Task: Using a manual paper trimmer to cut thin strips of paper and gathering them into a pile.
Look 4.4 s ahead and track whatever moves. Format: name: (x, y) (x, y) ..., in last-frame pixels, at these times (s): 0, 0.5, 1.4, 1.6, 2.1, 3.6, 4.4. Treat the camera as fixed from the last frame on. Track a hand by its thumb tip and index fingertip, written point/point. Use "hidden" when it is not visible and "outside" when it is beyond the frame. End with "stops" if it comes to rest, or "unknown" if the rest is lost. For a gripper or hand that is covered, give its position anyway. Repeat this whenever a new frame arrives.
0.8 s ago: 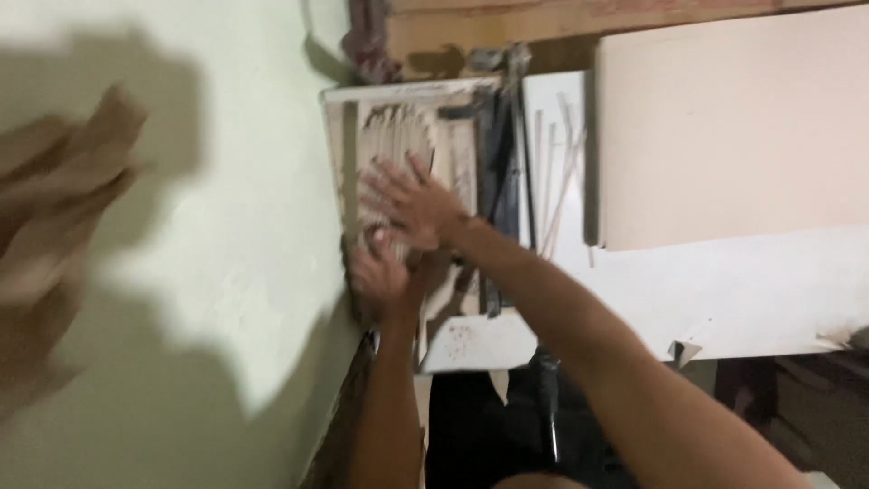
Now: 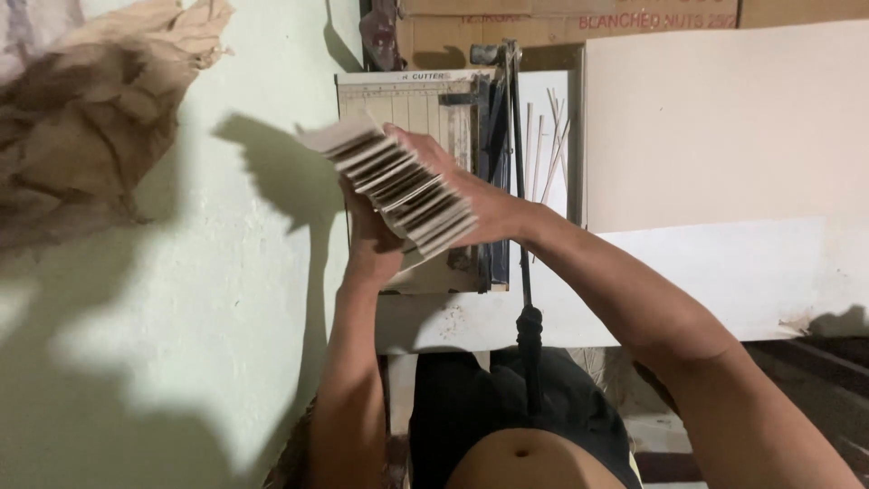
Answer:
stack of beige paper strips: (398, 193) (428, 161) (422, 163) (400, 187) (405, 192) (402, 165) (409, 233)
left hand: (448, 223)/(339, 151) (471, 218)/(371, 144) (451, 201)/(382, 156) (440, 217)/(375, 181) (440, 225)/(373, 192) (425, 217)/(366, 191) (435, 231)/(378, 182)
right hand: (417, 264)/(392, 133) (489, 131)/(432, 91) (393, 170)/(365, 76) (429, 187)/(398, 109) (454, 204)/(395, 155) (432, 177)/(452, 99) (419, 266)/(388, 163)

